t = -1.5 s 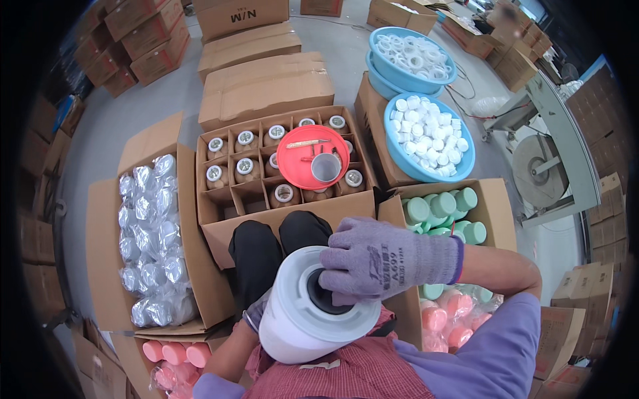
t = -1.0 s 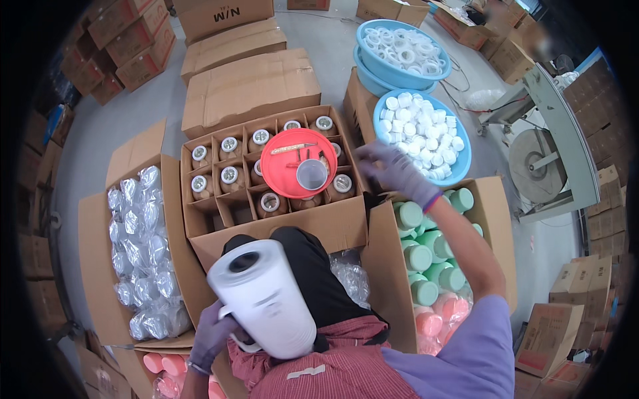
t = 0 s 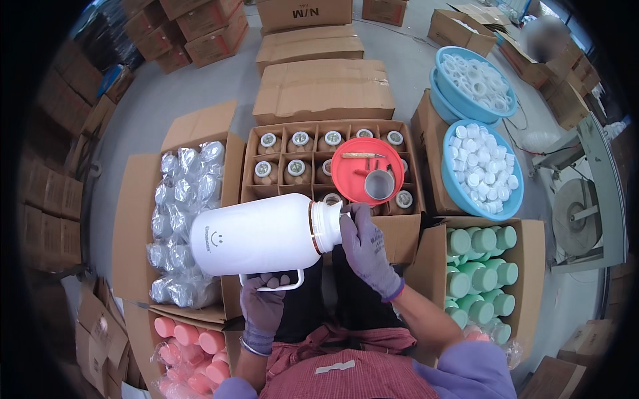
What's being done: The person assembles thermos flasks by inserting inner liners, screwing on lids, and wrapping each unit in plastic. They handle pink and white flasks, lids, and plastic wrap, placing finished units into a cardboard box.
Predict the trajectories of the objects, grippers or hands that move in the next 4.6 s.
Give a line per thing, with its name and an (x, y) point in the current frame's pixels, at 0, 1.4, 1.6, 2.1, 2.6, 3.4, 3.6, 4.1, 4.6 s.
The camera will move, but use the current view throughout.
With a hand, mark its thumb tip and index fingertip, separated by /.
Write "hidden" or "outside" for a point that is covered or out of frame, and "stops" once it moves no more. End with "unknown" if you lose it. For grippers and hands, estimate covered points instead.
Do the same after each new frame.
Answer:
white thermos flask: (262, 236) (327, 277) (327, 301) (327, 309) (336, 307) (329, 310) stops
grey cup lid: (378, 185) (328, 196) (327, 246) (340, 255) (338, 257) (325, 265) stops
clear plastic bag: (190, 292) (190, 292) (190, 292) (190, 292) (197, 290) (144, 292) (113, 263) (228, 188) (307, 224)
left hand: (256, 276)/(261, 273) (292, 289)/(303, 268) (298, 319)/(313, 312) (150, 296)/(152, 298) (206, 305)/(206, 302) (124, 306)/(123, 293) (63, 292)/(58, 273) (253, 209)/(246, 194) (284, 263)/(291, 246)
right hand: (341, 221)/(346, 215) (326, 181)/(311, 192) (322, 235)/(307, 223) (335, 223)/(327, 204) (330, 234)/(324, 218) (225, 274)/(218, 250) (195, 267)/(181, 237) (236, 155)/(229, 160) (373, 224)/(371, 218)

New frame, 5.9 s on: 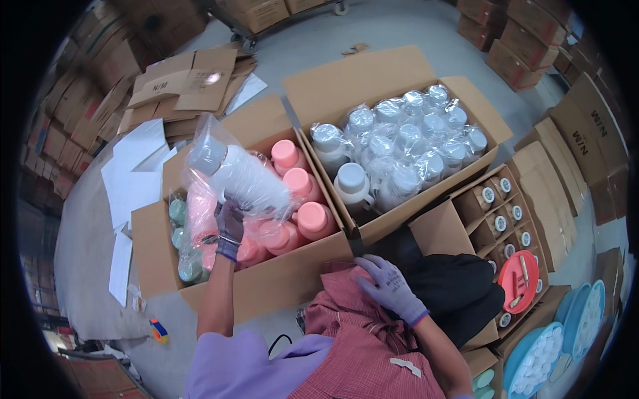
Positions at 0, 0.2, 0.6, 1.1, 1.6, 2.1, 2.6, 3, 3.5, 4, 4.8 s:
white thermos flask: (248, 182) (259, 188) (272, 214) (272, 210) (273, 204) stops
grey cup lid: (207, 157) (235, 161) (267, 207) (269, 203) (273, 198) stops
clear plastic bag: (240, 178) (255, 184) (267, 209) (270, 207) stops
pink thermos flask: (286, 238) (286, 238) (286, 238) (277, 219) (505, 253) (464, 332) (465, 328) (469, 330) (463, 325) (469, 318) (469, 318)
pink cup lid: (275, 236) (275, 236) (275, 236) (257, 203) (403, 252) (512, 258) (512, 296) stops
pink flask base with black centre: hidden hidden hidden hidden (562, 237) (497, 310) (492, 303) (495, 308) (496, 299) (480, 188) (521, 205)
silver glass liner: (497, 224) (497, 224) (497, 224) (497, 224) (497, 224) (497, 224) (497, 224) (497, 224) (497, 224) (497, 222) (534, 257)
left hand: (236, 206)/(236, 204) (251, 207)/(251, 203) (265, 225)/(257, 219) (271, 223)/(242, 181) (401, 245)/(403, 225) (522, 259)/(518, 249) (492, 292)/(494, 274) (493, 262)/(497, 260) (501, 297)/(508, 271) (478, 184)/(478, 184) (526, 233)/(532, 233)
right hand: (361, 279)/(361, 261) (384, 272)/(386, 253) (402, 220)/(412, 199) (372, 243)/(381, 219) (553, 257)/(547, 251) (477, 314)/(487, 317) (488, 318)/(497, 308) (486, 329)/(511, 307) (511, 307)/(507, 290) (493, 226)/(496, 223) (506, 285)/(533, 264)

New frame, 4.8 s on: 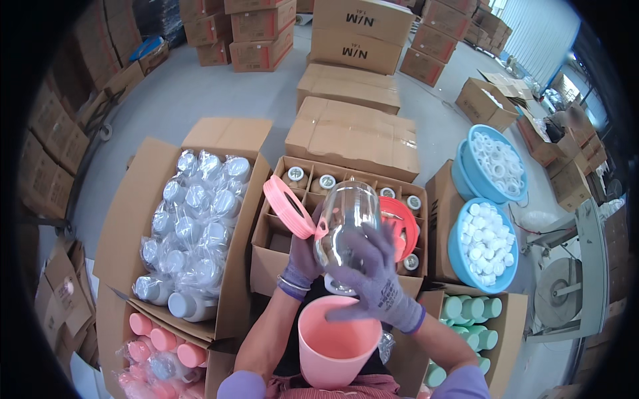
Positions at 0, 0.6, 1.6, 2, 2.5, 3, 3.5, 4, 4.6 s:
pink thermos flask: (337, 344) (342, 355) (345, 361) (374, 373) (372, 358) (380, 348) (346, 373) (314, 331) (289, 264)
pink flask base with black centre: (289, 206) (290, 279) (365, 340) (415, 361) (422, 347) (427, 334) (373, 362) (314, 294) (232, 249)
silver glass liner: (349, 231) (342, 322) hidden hidden hidden hidden hidden hidden hidden
left hand: (316, 226)/(332, 208) (282, 292)/(283, 269) (335, 302)/(342, 291) (338, 379)/(341, 362) (346, 350)/(359, 336) (334, 339)/(345, 327) (319, 354)/(341, 334) (284, 328)/(289, 313) (267, 297)/(265, 301)
right hand: (331, 302)/(332, 265) (344, 336)/(336, 316) (377, 369)/(366, 350) (413, 338)/(406, 328) (438, 319)/(414, 305) (425, 323)/(419, 298) (383, 366)/(380, 361) (427, 279)/(428, 265) (418, 270)/(427, 250)

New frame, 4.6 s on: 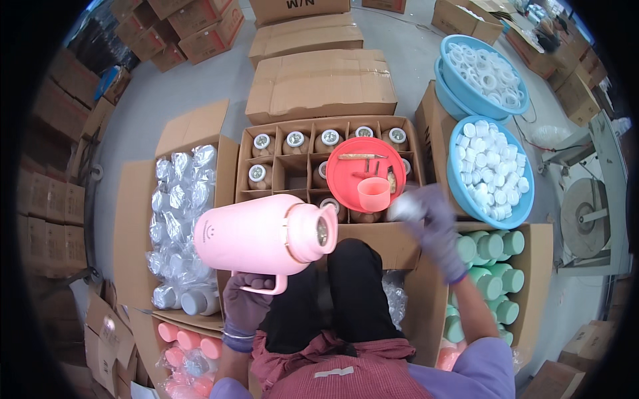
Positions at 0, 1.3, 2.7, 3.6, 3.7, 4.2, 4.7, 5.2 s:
pink thermos flask: (260, 236) (256, 242) (333, 323) (333, 323) (333, 323) (333, 323) (321, 316) (194, 300)
pink cup lid: (373, 194) (340, 242) (315, 288) (315, 288) (315, 288) (315, 288) (275, 284) (154, 310)
pink flask base with black centre: (199, 237) (191, 256) hidden hidden hidden hidden hidden hidden
clear plastic bag: (167, 296) (167, 296) (153, 290) (231, 174) (254, 187) (302, 270) (295, 309) (187, 305)
left hand: (243, 275)/(242, 280) (256, 285)/(259, 280) (132, 295)/(134, 289) (281, 217)/(273, 196) (282, 208)/(290, 198) (273, 329)/(283, 318) (274, 329)/(276, 313) (191, 324)/(193, 321)
right hand: (404, 215)/(413, 190) (333, 238)/(339, 193) (318, 213)/(313, 207) (293, 136)/(263, 135) (325, 207)/(315, 159) (365, 334)/(368, 327) (367, 353)/(371, 351) (236, 315)/(225, 301)

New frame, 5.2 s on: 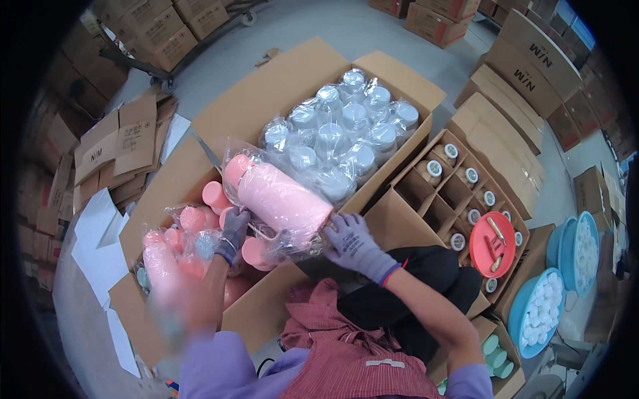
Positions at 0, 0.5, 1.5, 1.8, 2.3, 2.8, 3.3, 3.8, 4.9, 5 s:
pink thermos flask: (283, 199) (294, 191) (303, 227) stops
pink cup lid: (239, 171) (274, 146) (301, 216) stops
clear plastic bag: (279, 199) (289, 186) (303, 227) (301, 219) stops
white thermos flask: (297, 210) (297, 210) (297, 210) (274, 172) (469, 234) (427, 322) (422, 323) (421, 320) (415, 316) (415, 316)
grey cup lid: (280, 197) (280, 197) (280, 197) (254, 164) (378, 255) (481, 236) (495, 264) stops
grey flask base with black centre: hidden hidden hidden hidden (528, 189) (469, 299) (467, 298) (467, 296) (395, 160) (403, 164)
left hand: (246, 212)/(250, 212) (261, 188)/(261, 186) (284, 200)/(268, 174) (258, 188)/(253, 143) (384, 259)/(390, 232) (491, 234)/(486, 226) (461, 272)/(468, 270) (450, 268)/(460, 264) (389, 160)/(386, 155) (388, 164)/(386, 158)
right hand: (325, 252)/(326, 232) (291, 254)/(295, 238) (312, 263)/(313, 242) (337, 219)/(345, 189) (532, 235)/(510, 205) (466, 326)/(474, 308) (468, 320)/(477, 310) (465, 325)/(482, 292) (426, 187)/(430, 180) (422, 174)/(426, 165)

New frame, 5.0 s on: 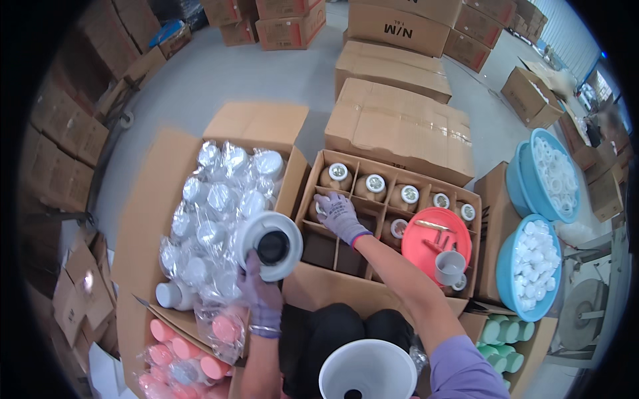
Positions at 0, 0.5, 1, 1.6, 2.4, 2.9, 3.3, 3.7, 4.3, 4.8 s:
white thermos flask: (367, 374) (367, 374) (367, 374) (367, 374) (383, 392) (397, 387) (406, 356) (404, 356) (364, 397) (342, 353)
grey flask base with black centre: (270, 245) (263, 228) (314, 291) (383, 352) outside (456, 391) (468, 371) (465, 374) outside (375, 340)
silver glass liner: (323, 207) (325, 228) (406, 344) (389, 373) hidden hidden hidden hidden hidden hidden
left hand: (250, 259)/(250, 249) (292, 244)/(300, 223) (366, 314)/(378, 289) (367, 366)/(374, 336) (394, 363)/(406, 348) (383, 385)/(391, 378) (400, 394)/(419, 385) (397, 393)/(416, 380) (376, 371)/(389, 370) (325, 358)/(333, 341)
right hand: (317, 217)/(316, 204) (336, 253)/(330, 223) (415, 346)/(444, 299) (436, 324)/(421, 320) outside (462, 368)/(453, 353) (483, 348)/(457, 339) (480, 337)/(453, 339) outside (479, 322)/(481, 306)

